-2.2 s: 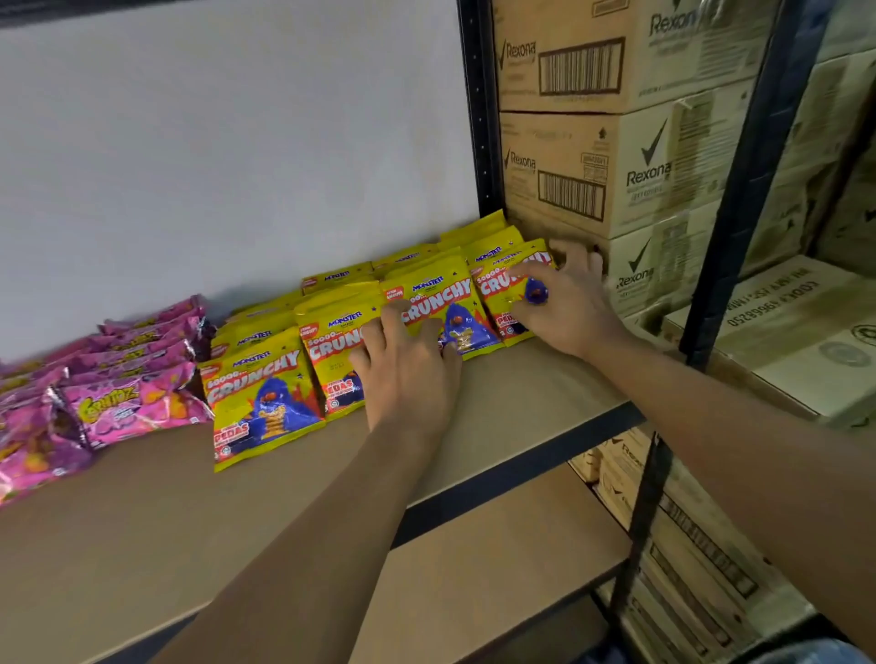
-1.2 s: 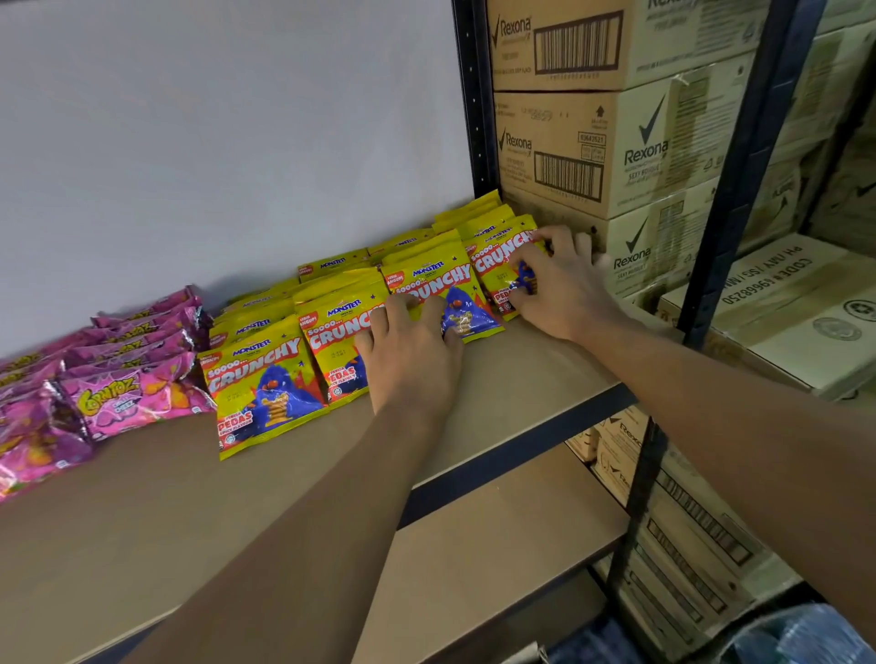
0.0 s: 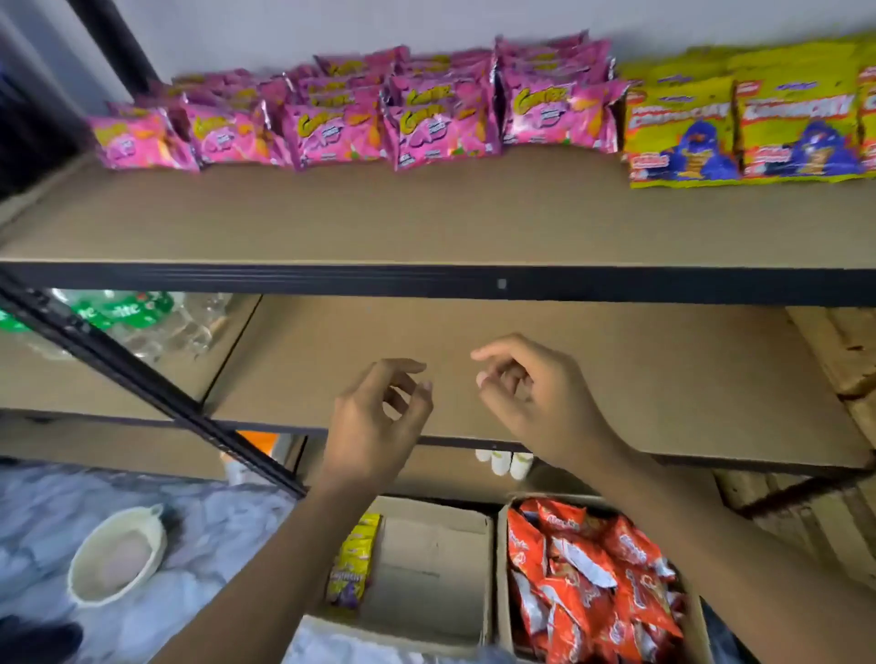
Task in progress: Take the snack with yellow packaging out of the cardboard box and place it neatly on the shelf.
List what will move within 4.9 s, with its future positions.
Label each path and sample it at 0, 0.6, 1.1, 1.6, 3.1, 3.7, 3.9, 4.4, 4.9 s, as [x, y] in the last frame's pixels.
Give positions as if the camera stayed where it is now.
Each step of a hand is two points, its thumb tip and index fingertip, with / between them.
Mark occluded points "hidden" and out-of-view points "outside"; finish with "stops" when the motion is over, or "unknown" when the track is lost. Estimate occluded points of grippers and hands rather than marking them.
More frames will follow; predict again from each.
yellow Crunchy snack packet: [348, 578] [348, 578] [348, 578] [350, 581] [319, 522] [256, 387] [268, 318] [436, 178] [619, 137]
yellow Crunchy snack packet: [356, 546] [356, 546] [356, 546] [350, 555] [370, 501] [357, 383] [385, 308] [616, 188] [800, 140]
left hand: [427, 386]/[427, 374] [292, 562]/[290, 558] [332, 578]/[331, 575] [347, 587]/[346, 587] [318, 536]/[318, 526] [233, 431]/[245, 410] [260, 371]/[249, 343] [431, 234]/[423, 190] [601, 199]/[598, 158]
right hand: [478, 377]/[469, 360] [359, 541]/[351, 532] [363, 566]/[361, 566] [357, 562]/[360, 563] [390, 496]/[381, 489] [365, 410]/[361, 376] [396, 343]/[382, 312] [620, 231]/[606, 201] [796, 182]/[787, 152]

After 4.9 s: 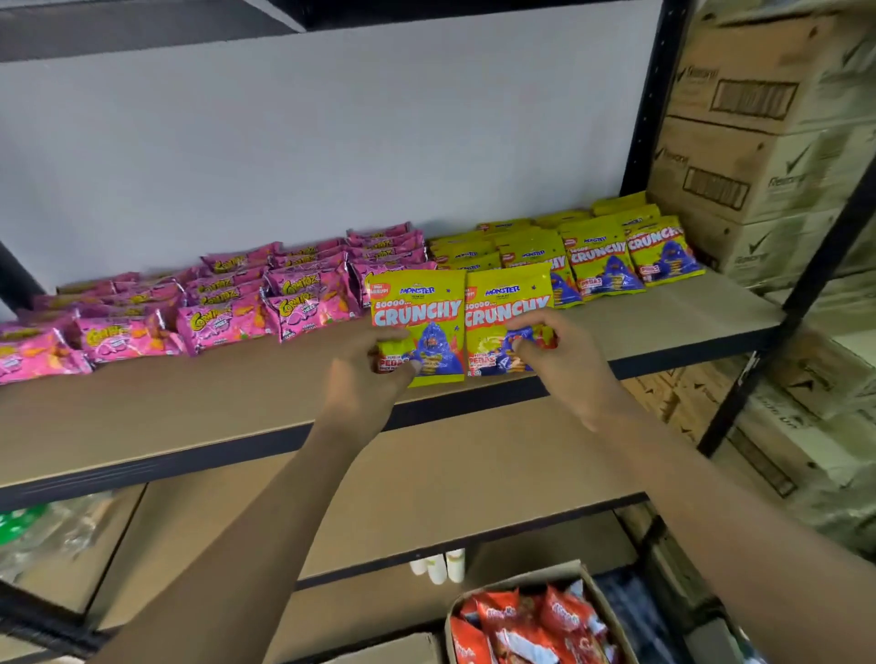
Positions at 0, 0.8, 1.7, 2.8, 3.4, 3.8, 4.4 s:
yellow Crunchy snack packet: [418, 326] [485, 294] stops
yellow Crunchy snack packet: [508, 319] [554, 278] [541, 284] [546, 279] stops
left hand: [417, 363]/[409, 339] [496, 315]/[484, 302] [491, 316]/[484, 301] [486, 313]/[480, 304] [329, 463]/[328, 455] outside outside
right hand: [517, 338]/[507, 323] [564, 290]/[554, 278] [546, 298]/[551, 272] [544, 297]/[553, 284] [364, 469]/[362, 459] [288, 650]/[279, 636] outside

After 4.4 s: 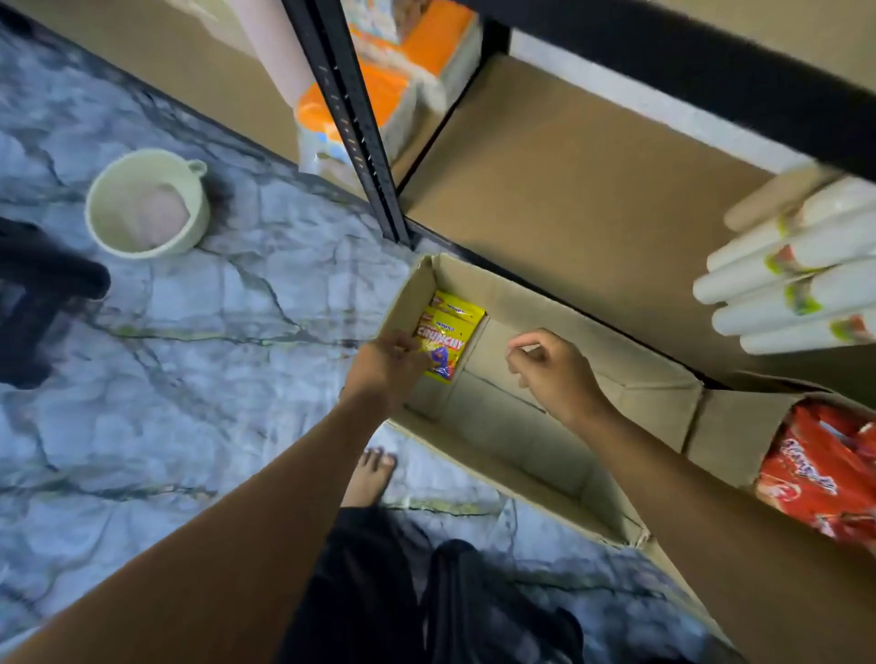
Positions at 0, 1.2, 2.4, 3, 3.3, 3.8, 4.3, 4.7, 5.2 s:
yellow Crunchy snack packet: [442, 344] [441, 363] [550, 305] hidden hidden hidden hidden hidden hidden
yellow Crunchy snack packet: [457, 309] [445, 318] [714, 328] hidden hidden hidden hidden hidden hidden
left hand: [428, 352]/[421, 351] [433, 367]/[429, 355] [544, 352]/[562, 321] unknown
right hand: [510, 354]/[502, 351] [459, 323]/[456, 323] [700, 344]/[691, 318] unknown

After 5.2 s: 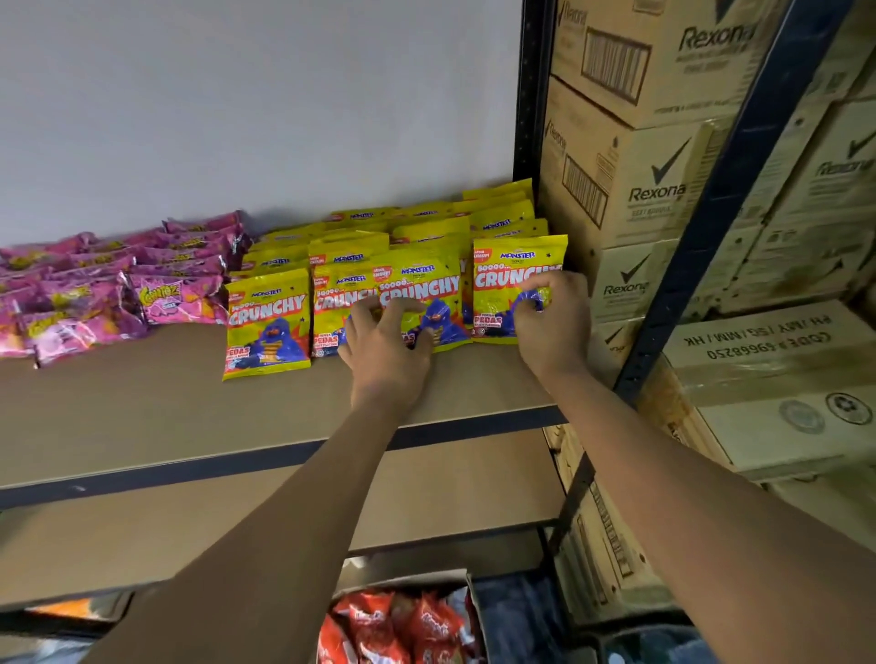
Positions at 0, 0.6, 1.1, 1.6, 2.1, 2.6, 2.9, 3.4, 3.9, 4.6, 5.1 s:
yellow Crunchy snack packet: [423, 297] [431, 293] [434, 295] [435, 301] [437, 309] stops
yellow Crunchy snack packet: [516, 286] [511, 287] [511, 275] [511, 274] [512, 275] [513, 265] [512, 266] [512, 266] [512, 256] [508, 249] [507, 247]
yellow Crunchy snack packet: [498, 192] [498, 192] [498, 192] [498, 192] [498, 192] [498, 192] [498, 192] [498, 192] [498, 192] [508, 172] [502, 173]
left hand: [431, 328]/[419, 306] [437, 332]/[422, 314] [435, 329]/[432, 308] [443, 328]/[439, 310] [497, 244]/[496, 226] [505, 241]/[505, 214] [510, 235]/[505, 211] [512, 233]/[501, 206] [518, 219]/[511, 195] [506, 162]/[507, 168] [483, 176]/[493, 170]
right hand: [524, 300]/[524, 287] [504, 306]/[515, 289] [508, 312]/[516, 296] [493, 308]/[507, 286] [501, 319]/[511, 286] [504, 311]/[509, 280] [503, 312]/[509, 286] [502, 312]/[509, 287] [500, 297]/[509, 272] [496, 291]/[503, 265] [495, 291]/[501, 264]

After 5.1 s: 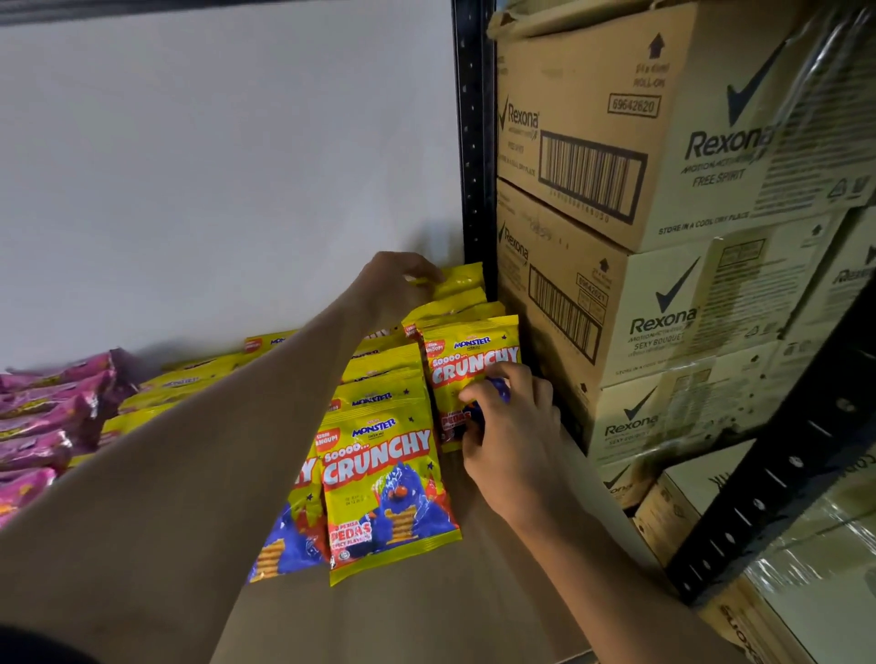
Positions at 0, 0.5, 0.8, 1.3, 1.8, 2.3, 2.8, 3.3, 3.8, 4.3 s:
yellow Crunchy snack packet: [472, 376] [465, 367] [466, 367] [465, 366] [467, 367] [466, 366] [460, 357] stops
yellow Crunchy snack packet: [453, 278] [448, 276] [448, 275] [449, 274] [453, 274] [453, 260] [449, 263] [440, 265] stops
left hand: [432, 288]/[444, 281] [440, 291]/[433, 277] [442, 292]/[435, 277] [450, 292]/[443, 274] [448, 299]/[444, 274] [450, 301]/[449, 268] [451, 303]/[453, 270] [422, 285]/[428, 285] [424, 283]/[431, 275] [410, 292]/[428, 275]
right hand: [463, 435]/[467, 400] [452, 426]/[459, 385] [451, 424]/[459, 385] [452, 427]/[460, 387] [453, 429]/[460, 388] [453, 432]/[460, 389] [448, 412]/[451, 367] stops

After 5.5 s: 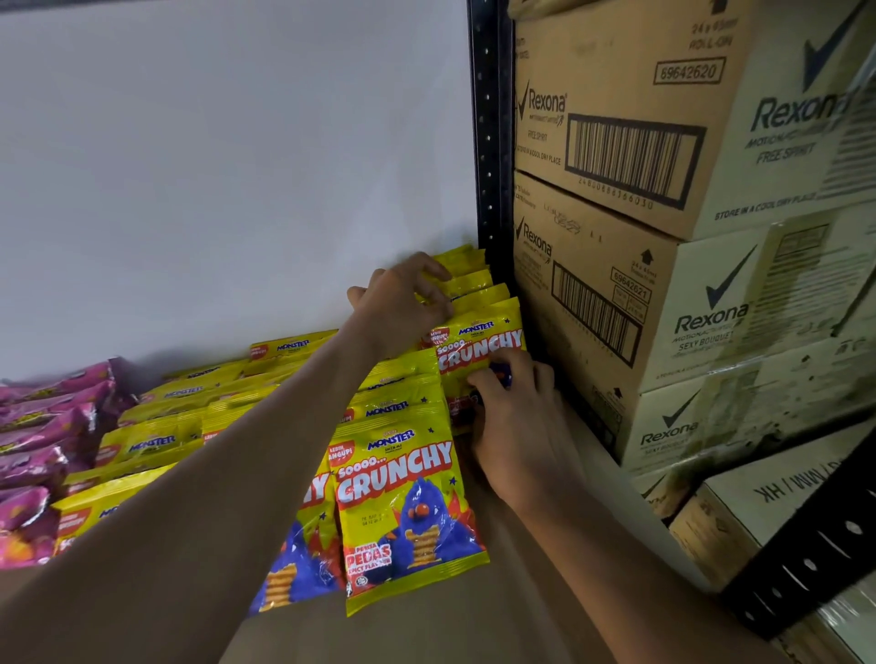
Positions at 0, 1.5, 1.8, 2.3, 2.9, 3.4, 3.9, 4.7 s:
yellow Crunchy snack packet: [405, 505] [396, 507] [400, 488] [398, 464] [392, 453] [393, 452] [394, 453] [391, 443]
left hand: [453, 300]/[452, 287] [361, 414]/[364, 378] [383, 414]/[389, 380] [385, 415]/[382, 367] [391, 366]/[373, 308] [389, 368]/[369, 311] [389, 366]/[374, 311] [395, 360]/[373, 294]
right hand: [465, 424]/[471, 379] [391, 555]/[402, 495] [398, 534]/[406, 481] [403, 521]/[403, 471] [404, 503]/[396, 455] [400, 503]/[396, 454] [403, 504]/[395, 455] [392, 489]/[387, 435]

